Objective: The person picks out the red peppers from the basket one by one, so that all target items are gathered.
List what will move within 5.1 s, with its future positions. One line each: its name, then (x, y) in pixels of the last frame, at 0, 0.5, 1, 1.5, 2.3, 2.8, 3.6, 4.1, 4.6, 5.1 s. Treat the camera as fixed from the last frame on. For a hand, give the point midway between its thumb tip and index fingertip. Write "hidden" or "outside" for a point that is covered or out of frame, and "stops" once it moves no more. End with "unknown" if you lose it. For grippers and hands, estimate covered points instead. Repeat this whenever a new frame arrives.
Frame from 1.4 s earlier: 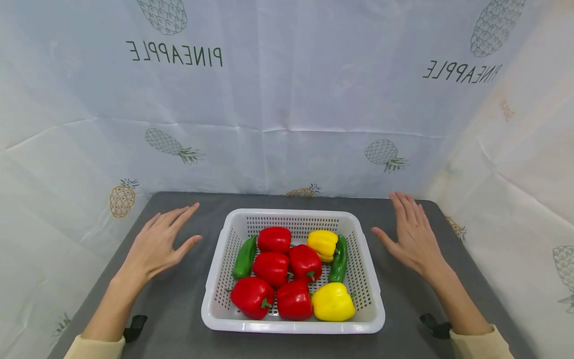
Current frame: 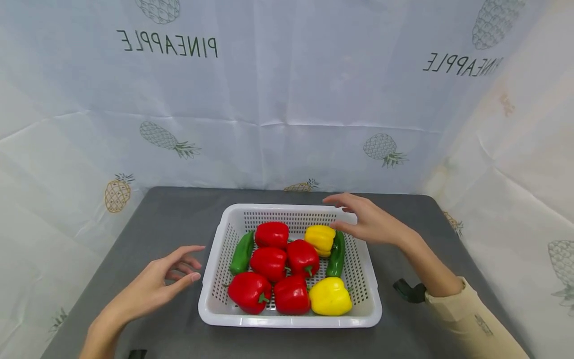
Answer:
left hand: (200, 268) (206, 283) stops
right hand: (328, 217) (309, 224) (300, 240) (299, 246) (301, 248) (300, 246) (282, 230) (275, 233) stops

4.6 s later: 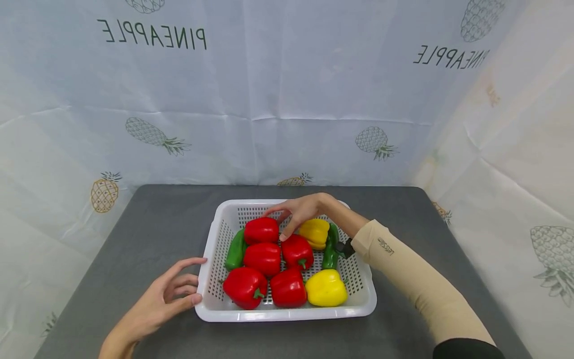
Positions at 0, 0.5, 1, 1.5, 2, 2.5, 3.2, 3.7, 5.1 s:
red bell pepper: (261, 230) (261, 229) (260, 229) (261, 228) (263, 226) (276, 219) (288, 209) (306, 200) (356, 186)
right hand: (269, 231) (268, 231) (266, 229) (265, 228) (267, 224) (281, 215) (295, 206) (315, 196) (367, 186)

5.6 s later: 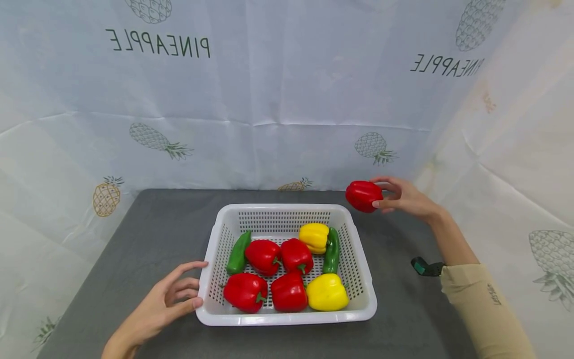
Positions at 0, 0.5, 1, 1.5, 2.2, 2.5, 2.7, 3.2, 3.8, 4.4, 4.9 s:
red bell pepper: (364, 196) (366, 207) (363, 214) (364, 214) (363, 217) (363, 217) (364, 218) (364, 218) (361, 220) stops
right hand: (375, 195) (373, 205) (370, 211) (370, 210) (363, 210) stops

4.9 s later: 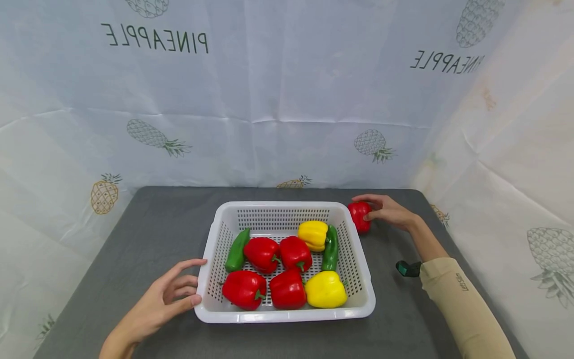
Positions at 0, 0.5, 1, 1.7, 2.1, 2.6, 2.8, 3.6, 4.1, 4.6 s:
right hand: (360, 211) (363, 201) (357, 192) (331, 188) (317, 190) (288, 204) (278, 210) (259, 240) (254, 253) (255, 256)

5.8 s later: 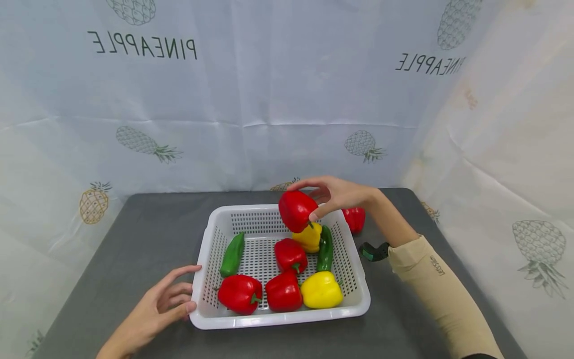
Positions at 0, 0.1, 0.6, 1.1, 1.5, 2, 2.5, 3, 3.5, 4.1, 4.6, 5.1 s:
red bell pepper: (298, 210) (304, 208) (328, 200) (350, 194) (366, 196) (381, 203) (382, 217) (380, 222) (379, 223) stops
right hand: (299, 208) (304, 205) (332, 197) (356, 191) (372, 194) (387, 202) (387, 214) (384, 219) (383, 220) (385, 223) stops

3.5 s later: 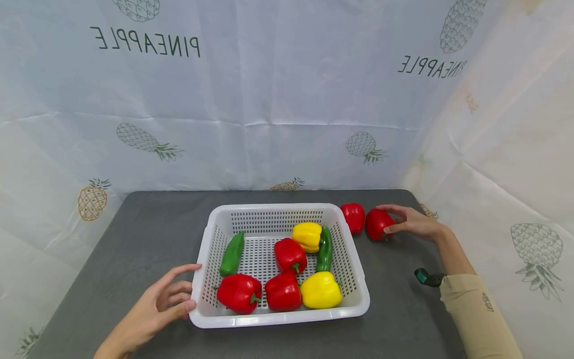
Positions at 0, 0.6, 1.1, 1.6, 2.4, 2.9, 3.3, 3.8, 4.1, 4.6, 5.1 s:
right hand: (383, 221) (385, 224) (390, 226) (390, 224) (384, 224) (383, 222) (381, 216) (379, 214) (381, 206) (363, 198) (332, 193)

